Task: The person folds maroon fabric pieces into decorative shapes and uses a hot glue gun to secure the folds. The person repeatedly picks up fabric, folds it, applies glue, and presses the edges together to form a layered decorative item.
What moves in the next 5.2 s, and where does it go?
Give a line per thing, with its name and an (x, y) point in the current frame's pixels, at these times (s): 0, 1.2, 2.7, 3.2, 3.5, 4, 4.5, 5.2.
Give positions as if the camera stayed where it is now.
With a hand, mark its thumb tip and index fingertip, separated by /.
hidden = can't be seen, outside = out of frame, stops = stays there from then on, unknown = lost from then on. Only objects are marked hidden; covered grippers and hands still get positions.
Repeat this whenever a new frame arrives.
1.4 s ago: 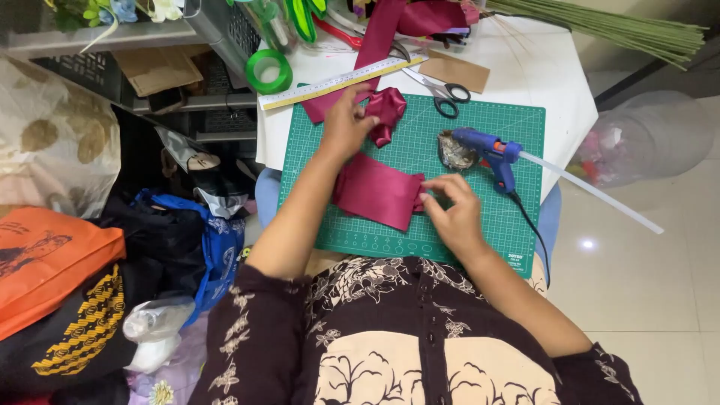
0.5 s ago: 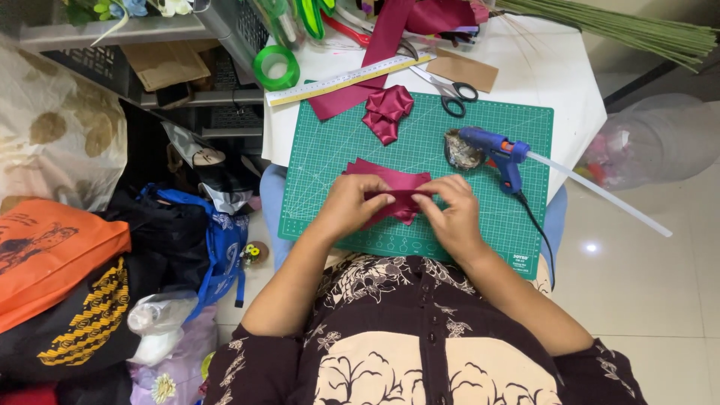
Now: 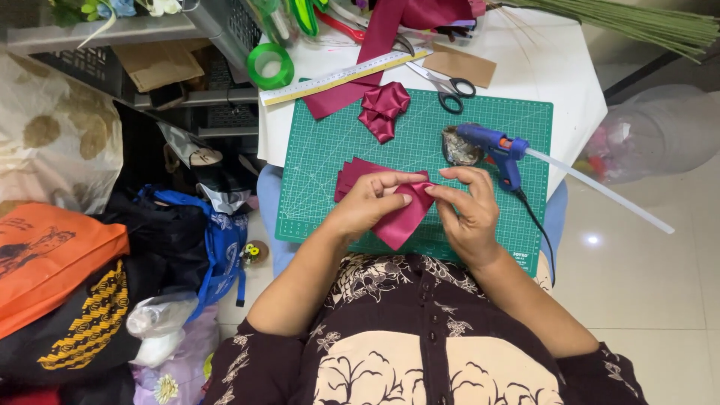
maroon satin ribbon strip: (403, 216) (428, 201) (422, 162) (425, 159) (427, 155) (432, 163) (433, 169) (422, 208)
left hand: (410, 199)/(423, 177) (410, 180)/(414, 166) (394, 173)/(400, 155) (398, 173)/(404, 153) (401, 183)/(404, 162) (420, 191)/(415, 163) (416, 187)/(417, 169) (411, 209)/(405, 156)
right hand: (435, 189)/(427, 190) (433, 193)/(430, 194) (429, 200)/(436, 218) (403, 202)/(404, 198) (416, 195)/(415, 194) (425, 178)/(424, 179) (421, 177)/(424, 178) (428, 201)/(429, 202)

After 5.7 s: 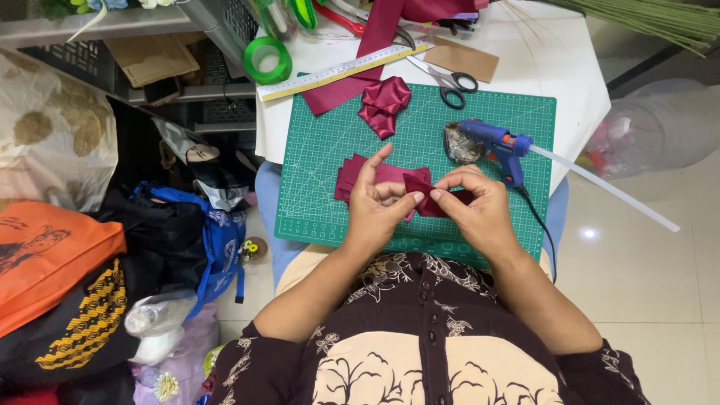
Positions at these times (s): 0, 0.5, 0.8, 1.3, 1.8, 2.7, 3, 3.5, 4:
blue hot glue gun: (501, 141) (501, 141) (501, 141) (501, 141) (500, 141) (504, 220) (501, 225) stops
left hand: (420, 197)/(390, 148) (420, 200)/(391, 147) (419, 200)/(393, 150) (412, 191)/(386, 149) (402, 187)/(377, 145) (398, 191)/(347, 142) (400, 197)/(349, 148) (401, 201)/(351, 154) (400, 201)/(351, 154)
right hand: (434, 193)/(437, 191) (432, 193)/(434, 191) (434, 193)/(435, 191) (454, 188)/(460, 184) (487, 161)/(507, 158) (484, 232)/(488, 220) (486, 232)/(491, 221) stops

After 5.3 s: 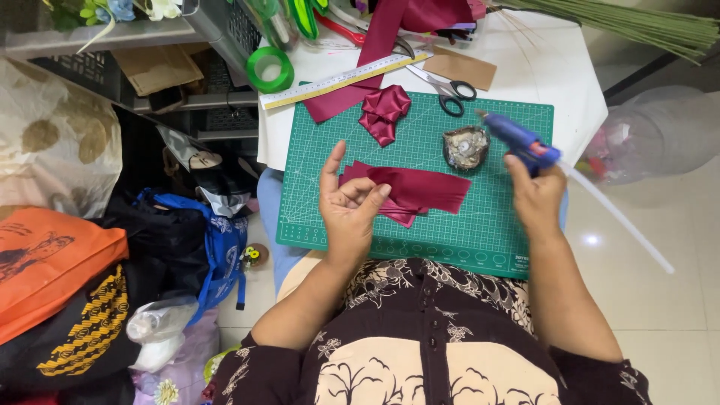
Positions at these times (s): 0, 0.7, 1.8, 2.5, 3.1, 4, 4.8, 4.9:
maroon satin ribbon strip: (416, 189) (415, 189) (414, 188) (420, 202) (416, 200) (418, 203) stops
blue hot glue gun: (524, 142) (505, 145) (499, 154) stops
left hand: (386, 187)/(338, 145) (386, 188)/(335, 147) (381, 187)/(333, 148) (406, 211)/(362, 159) (406, 206)/(364, 155) (393, 188)/(366, 151) (407, 203)/(384, 160) (406, 200)/(381, 156)
right hand: (506, 158)/(512, 158) (491, 183)/(517, 170) (498, 211)/(519, 204) (420, 202)/(421, 193) (422, 198)/(424, 197) (455, 211)/(443, 207) (428, 212)/(440, 207) (430, 211)/(443, 204)

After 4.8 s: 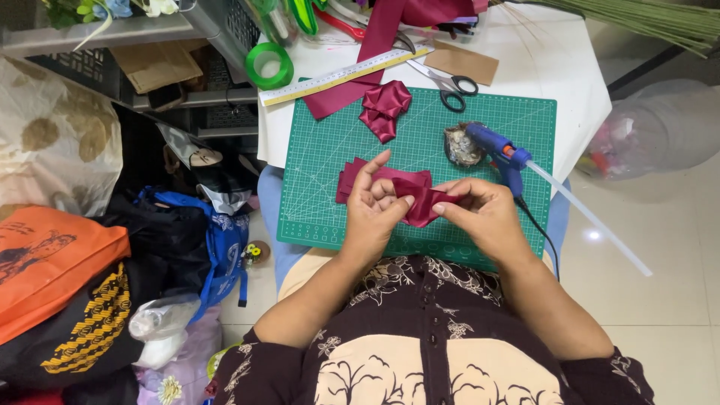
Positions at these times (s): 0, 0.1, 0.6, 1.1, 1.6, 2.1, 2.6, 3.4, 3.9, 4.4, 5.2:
maroon satin ribbon strip: (421, 202) (421, 202) (419, 200) (418, 199) (416, 200) (413, 196) (417, 189) (414, 190) (413, 195) (416, 202) (416, 203)
blue hot glue gun: (501, 150) (501, 150) (501, 150) (501, 150) (501, 150) (501, 150) (501, 150) (501, 150) (528, 159) (525, 222) (513, 225)
left hand: (408, 200)/(385, 157) (407, 197)/(381, 153) (425, 210)/(396, 155) (426, 204)/(393, 151) (428, 206)/(391, 149) (430, 210)/(391, 150) (436, 210)/(392, 153) (422, 204)/(368, 144) (419, 210)/(362, 144) (417, 210)/(369, 152) (421, 215)/(379, 154)
right hand: (430, 209)/(442, 204) (431, 208)/(445, 201) (432, 205)/(446, 173) (430, 209)/(442, 169) (429, 213)/(438, 168) (436, 204)/(442, 170) (441, 195)/(454, 164) (513, 184)/(536, 189) (511, 171)/(506, 166) (514, 238)/(510, 227) (502, 238)/(507, 225)

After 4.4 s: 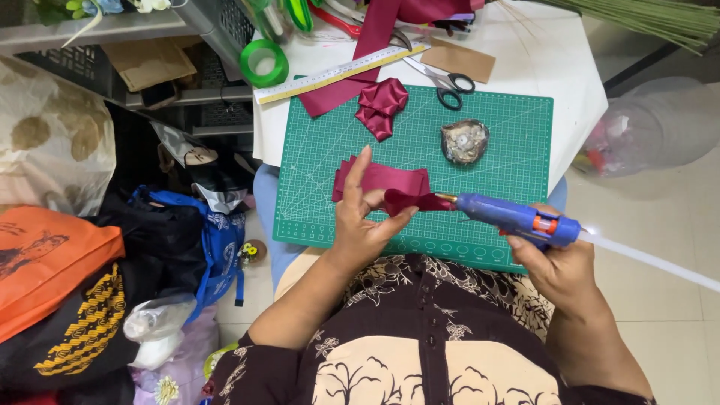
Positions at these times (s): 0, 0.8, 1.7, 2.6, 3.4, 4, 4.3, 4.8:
maroon satin ribbon strip: (412, 201) (412, 202) (413, 200) (411, 200) (395, 181) (411, 190) stops
blue hot glue gun: (521, 220) (509, 223) (506, 223) (510, 223) (501, 149) stops
left hand: (413, 209)/(364, 151) (417, 214)/(374, 153) (417, 213)/(374, 152) (416, 212)/(371, 152) (401, 194)/(348, 137) (421, 208)/(373, 143) (426, 213)/(379, 146) (428, 214)/(384, 148)
right hand: (510, 236)/(506, 225) (498, 237)/(504, 223) (498, 235)/(502, 224) (504, 231)/(504, 219) (494, 168)/(502, 159) (440, 225)/(449, 173) (427, 206)/(427, 190) (426, 200)/(431, 200)

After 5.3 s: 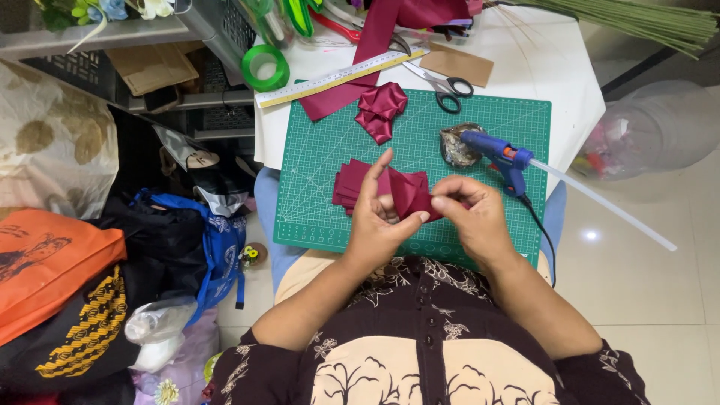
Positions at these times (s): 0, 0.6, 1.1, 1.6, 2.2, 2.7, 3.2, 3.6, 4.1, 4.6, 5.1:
maroon satin ribbon strip: (411, 196) (413, 198) (409, 187) (405, 184) (399, 180) (400, 181) (399, 180) (399, 180) (399, 179) (394, 176) (400, 178)
blue hot glue gun: (502, 152) (502, 152) (502, 152) (502, 152) (493, 225) (480, 224) (480, 223) (480, 223) (480, 221) (497, 152) (497, 151)
left hand: (427, 216)/(388, 152) (419, 218)/(406, 166) (417, 204)/(393, 158) (410, 202)/(381, 153) (405, 200)/(373, 148) (406, 200)/(372, 147) (408, 200)/(373, 148) (407, 200)/(374, 148) (407, 199)/(374, 147) (398, 194)/(371, 150) (403, 194)/(379, 152)
right hand: (430, 200)/(433, 196) (433, 223)/(432, 222) (430, 217)/(431, 218) (494, 178)/(534, 149) (479, 238)/(483, 220) (471, 233)/(475, 223) (469, 233)/(475, 224) (470, 233)/(476, 225) (468, 230)/(477, 223) (489, 170)/(500, 165) (470, 219)/(473, 203)

